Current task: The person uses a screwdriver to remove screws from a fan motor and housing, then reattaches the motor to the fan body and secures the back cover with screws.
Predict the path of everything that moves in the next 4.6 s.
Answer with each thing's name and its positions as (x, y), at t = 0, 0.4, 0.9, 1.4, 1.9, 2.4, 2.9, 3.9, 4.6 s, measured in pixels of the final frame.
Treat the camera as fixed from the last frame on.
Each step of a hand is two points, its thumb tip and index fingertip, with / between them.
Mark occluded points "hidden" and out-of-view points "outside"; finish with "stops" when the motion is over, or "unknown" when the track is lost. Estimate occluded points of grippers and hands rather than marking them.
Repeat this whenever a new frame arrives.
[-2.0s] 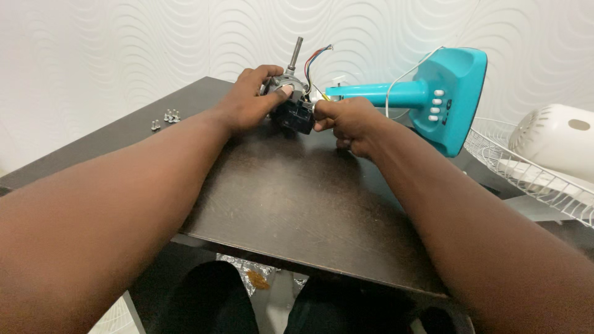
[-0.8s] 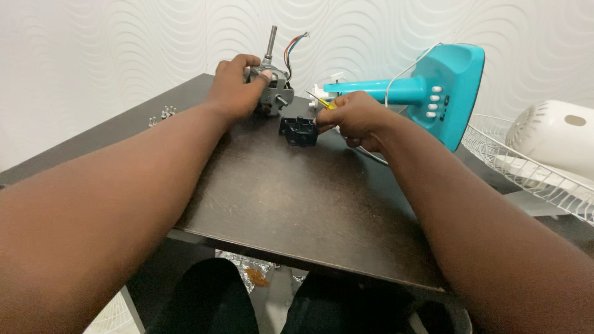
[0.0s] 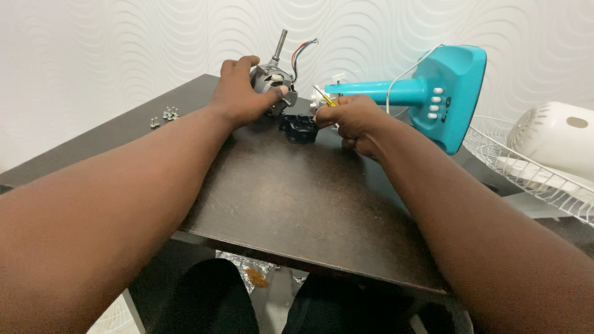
grey metal fan motor: (273, 85) (260, 84) stops
yellow-handled screwdriver: (330, 101) (333, 101) (334, 100) (336, 100) (333, 96) (329, 90) (317, 101) (251, 109) (196, 124)
small silver screw: hidden hidden hidden hidden (313, 120) (304, 104) (247, 107) (169, 121) hidden
left hand: (283, 93)/(254, 58) (311, 117)/(292, 105) (308, 132)/(293, 119) (310, 133)/(295, 119) (312, 135)/(299, 113) (300, 106)/(297, 101) (241, 110)/(239, 103) (162, 126)/(161, 119) (164, 127)/(165, 117)
right hand: (317, 117)/(321, 115) (313, 114)/(322, 113) (317, 119)/(323, 108) (320, 115)/(320, 110) (318, 113)/(320, 111) (308, 103)/(317, 97) (298, 114)/(305, 109) (240, 121)/(243, 122) (191, 138)/(178, 122)

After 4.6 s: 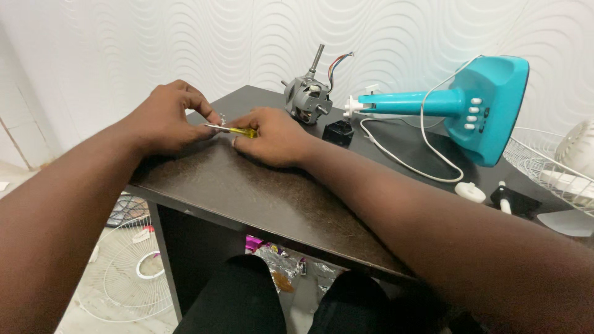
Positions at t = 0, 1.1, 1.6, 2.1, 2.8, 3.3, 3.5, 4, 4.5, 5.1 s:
yellow-handled screwdriver: (241, 131) (236, 135) (235, 136) (236, 135) (233, 136) (233, 136) (232, 137) (248, 128) (362, 104) (360, 109)
left hand: (213, 133)/(213, 124) (192, 124)/(200, 108) (198, 126)/(204, 111) (199, 128)/(203, 112) (200, 129)/(203, 114) (197, 127)/(203, 113) (197, 129)/(204, 114) (197, 125)/(199, 110) (230, 104)/(233, 84) (316, 109)/(291, 75)
right hand: (237, 144)/(226, 129) (230, 147)/(219, 131) (230, 148)/(215, 133) (228, 147)/(217, 128) (227, 147)/(215, 131) (226, 147)/(214, 131) (225, 148)/(213, 133) (238, 145)/(230, 129) (346, 110)/(350, 109) (344, 111)/(353, 115)

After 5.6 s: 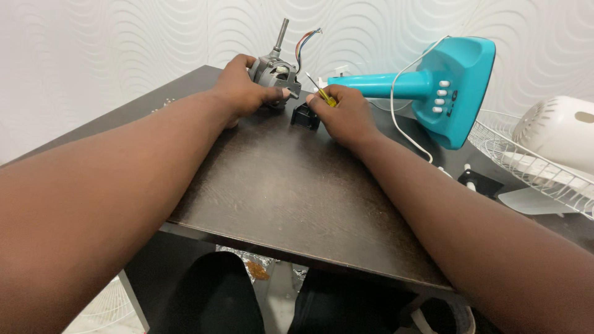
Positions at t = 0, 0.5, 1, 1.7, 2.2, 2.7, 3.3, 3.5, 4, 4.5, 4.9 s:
black plastic gearbox housing: (305, 116) (305, 116) (305, 116) (305, 116) (308, 118) (308, 118) (296, 117) (296, 118) (294, 120) stops
yellow-handled screwdriver: (325, 96) (327, 96) (329, 98) (327, 99) (327, 100) (328, 100) (322, 100) (322, 102) (321, 103) stops
left hand: (286, 95)/(254, 64) (286, 99)/(261, 69) (285, 92)/(251, 52) (283, 88)/(248, 55) (273, 69)/(249, 65) (283, 89)/(255, 68) (270, 98)/(251, 90) (271, 100)/(239, 70) (277, 100)/(248, 71) (280, 94)/(250, 68) (280, 94)/(251, 66)
right hand: (309, 99)/(317, 102) (313, 100)/(320, 103) (316, 101)/(321, 103) (307, 111)/(316, 104) (310, 109)/(314, 104) (310, 108)/(313, 105) (306, 106)/(309, 105) (305, 108)/(308, 106) (297, 109)/(306, 109) (295, 114)/(301, 107) (291, 118)/(300, 106)

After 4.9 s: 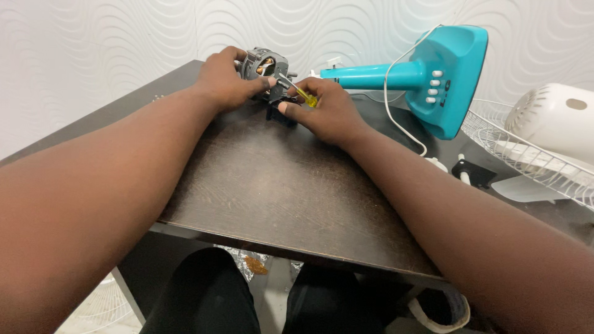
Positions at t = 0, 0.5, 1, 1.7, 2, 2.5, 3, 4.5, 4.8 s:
grey metal fan motor: (265, 71) (272, 73) (283, 75) stops
black plastic gearbox housing: (280, 112) (282, 112) (290, 113) (321, 102) (369, 121) (421, 136) (455, 139) (458, 154) (458, 154)
yellow-handled screwdriver: (305, 96) (316, 89) (320, 105) (327, 132) stops
left hand: (270, 87)/(240, 58) (269, 72)/(246, 75) (280, 108)/(270, 107) (311, 92)/(306, 92) (362, 99)/(355, 110) (405, 113)/(402, 123) (428, 121)/(429, 117) (295, 69)/(294, 58) (291, 78)/(276, 43)
right hand: (281, 110)/(291, 98) (311, 96)/(314, 100) (304, 118)/(313, 106) (334, 120)/(335, 110) (383, 115)/(385, 129) (426, 143)/(436, 137) (460, 154)/(476, 137) (350, 139)/(359, 130) (311, 118)/(325, 120)

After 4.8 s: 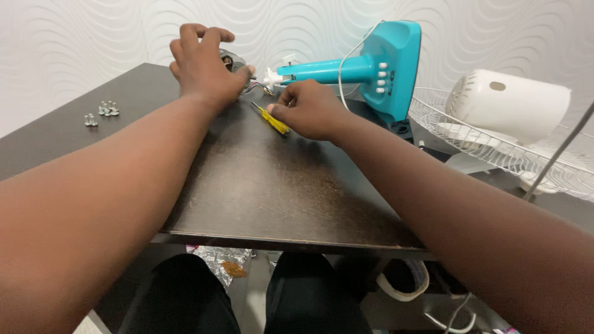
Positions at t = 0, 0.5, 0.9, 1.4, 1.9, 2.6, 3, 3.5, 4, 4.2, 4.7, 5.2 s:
grey metal fan motor: (232, 63) (227, 67) (225, 70) (222, 71) (213, 68) (201, 63) (203, 60) (196, 67) stops
yellow-handled screwdriver: (273, 121) (263, 109) (262, 110) (261, 111) (262, 111) (264, 109) (273, 100) (274, 105) (273, 108) (273, 108) (282, 113) (274, 113)
left hand: (246, 74)/(227, 40) (246, 75)/(203, 47) (241, 75)/(201, 56) (238, 74)/(195, 57) (231, 72)/(203, 64) (215, 67)/(177, 43) (219, 64)/(173, 30) (265, 91)/(262, 77) (254, 84)/(249, 74) (249, 70)/(246, 62) (269, 96)/(266, 79) (275, 92)/(266, 75)
right hand: (269, 112)/(283, 113) (262, 124)/(278, 118) (262, 120)/(275, 119) (262, 121)/(274, 120) (263, 120)/(275, 119) (271, 118)/(278, 117) (281, 106)/(286, 107) (281, 112)/(285, 110) (281, 116)/(287, 115) (280, 116)/(286, 115) (281, 104)/(289, 102) (278, 114)/(283, 114)

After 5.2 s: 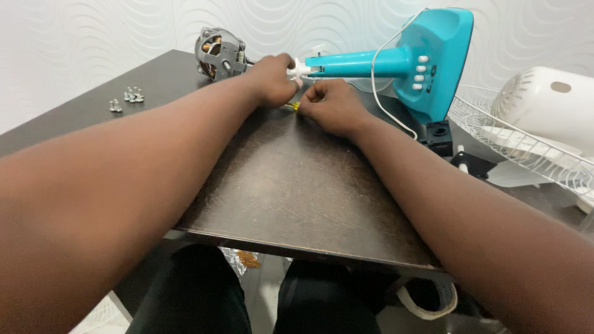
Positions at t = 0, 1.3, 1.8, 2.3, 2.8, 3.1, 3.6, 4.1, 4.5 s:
yellow-handled screwdriver: (294, 107) (307, 110) (323, 114) (305, 47) (301, 52) (296, 46) (252, 43) (204, 40) (207, 35)
teal fan base with stand: (420, 64) (394, 51) (380, 49) (351, 52) (344, 46) (336, 49) (323, 55) (289, 50) (295, 53)
left hand: (297, 84)/(288, 66) (281, 70)/(274, 61) (315, 117)/(302, 110) (320, 51)/(307, 58) (337, 62)/(318, 60) (325, 75)/(308, 63) (276, 80)/(271, 70) (219, 55)/(216, 54) (220, 62)/(225, 44)
right hand: (299, 108)/(304, 108) (387, 56)/(454, 17) (375, 62)/(418, 33) (325, 62)/(350, 35) (332, 64)/(338, 47) (331, 57)/(334, 53) (355, 47)/(359, 52) (361, 46)/(365, 61) (350, 45)/(380, 38)

